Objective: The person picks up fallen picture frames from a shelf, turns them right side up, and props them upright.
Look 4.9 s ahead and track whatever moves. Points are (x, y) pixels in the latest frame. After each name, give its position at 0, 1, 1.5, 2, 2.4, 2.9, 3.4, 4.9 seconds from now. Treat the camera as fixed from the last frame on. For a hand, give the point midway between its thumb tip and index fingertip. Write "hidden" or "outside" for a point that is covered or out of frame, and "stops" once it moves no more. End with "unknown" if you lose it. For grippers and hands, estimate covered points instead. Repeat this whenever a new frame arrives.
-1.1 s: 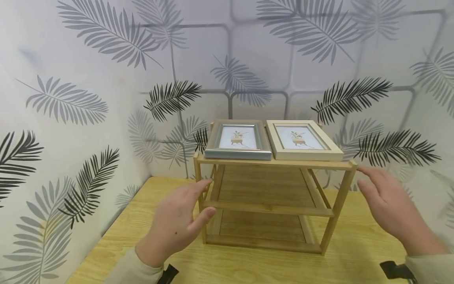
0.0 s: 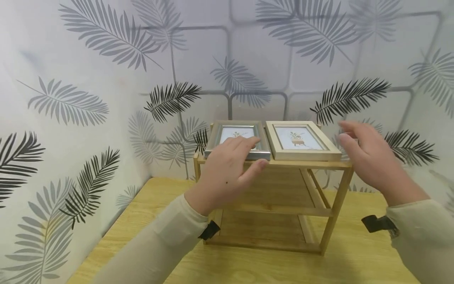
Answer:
cream picture frame: (299, 140) (299, 140) (299, 140) (299, 140) (299, 140) (302, 131) (302, 129) (304, 115)
left hand: (262, 149) (276, 131) (274, 136) (271, 141) (274, 136) (274, 131) (274, 125) (272, 118)
right hand: (332, 130) (306, 121) (308, 124) unknown

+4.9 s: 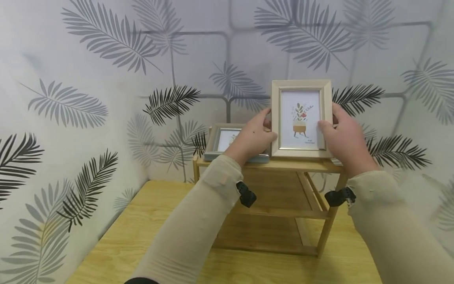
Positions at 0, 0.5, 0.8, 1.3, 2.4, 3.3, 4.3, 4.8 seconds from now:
cream picture frame: (301, 119) (304, 117) (306, 115) (305, 114) (307, 114) (308, 115) stops
left hand: (270, 122) (273, 122) (273, 123) (272, 126) (274, 130) (282, 135) (289, 137) (289, 139)
right hand: (317, 110) (321, 114) (322, 113) (318, 117) (318, 121) (316, 127) (313, 126) (308, 131)

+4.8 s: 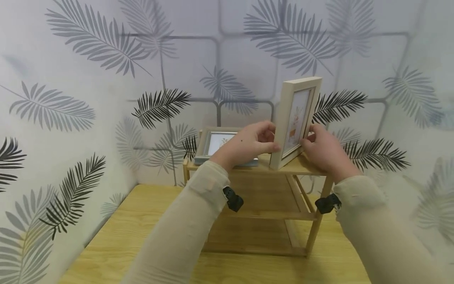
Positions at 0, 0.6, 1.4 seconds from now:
left hand: (278, 143) (280, 141) (288, 145)

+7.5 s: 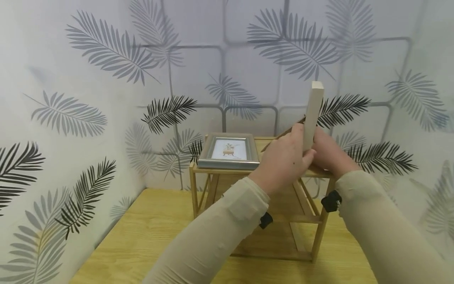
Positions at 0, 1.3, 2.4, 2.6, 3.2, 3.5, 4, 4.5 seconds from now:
cream picture frame: (311, 123) (300, 122) (292, 123) stops
left hand: (303, 141) (278, 140) (268, 138) (266, 136) stops

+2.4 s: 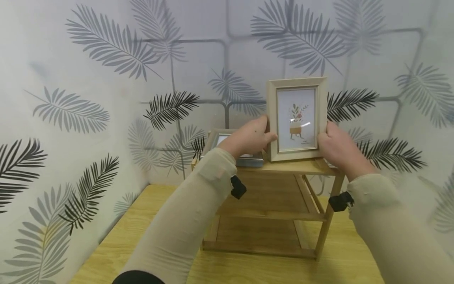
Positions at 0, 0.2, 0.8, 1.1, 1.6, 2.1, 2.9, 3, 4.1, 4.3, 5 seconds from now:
left hand: (272, 135) (270, 132) (271, 132) (272, 132) (271, 129) (272, 130) (271, 124) (271, 123) (234, 126) (223, 127) (215, 138)
right hand: (315, 133) (315, 133) (317, 132) (318, 131) (318, 132) (319, 130) (326, 122) (329, 120) (273, 140) (261, 144) (257, 155)

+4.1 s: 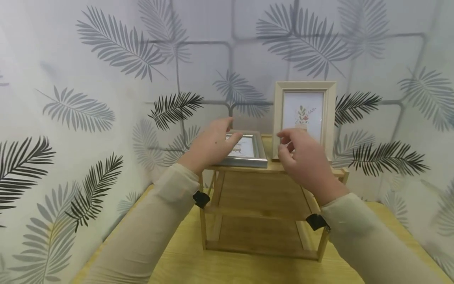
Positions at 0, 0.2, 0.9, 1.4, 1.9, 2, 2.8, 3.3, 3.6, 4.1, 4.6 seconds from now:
silver-gray picture frame: (236, 148) (236, 148) (236, 147) (236, 147) (235, 144) (235, 142) (233, 130) (233, 123) (233, 119) stops
left hand: (239, 127) (228, 127) (219, 138) (220, 145) (216, 139) (215, 137) (213, 131) (211, 128) (209, 127) (209, 128) (209, 131)
right hand: (277, 141) (266, 144) (262, 155) (259, 155) (257, 152) (256, 151) (257, 141) (257, 136) stops

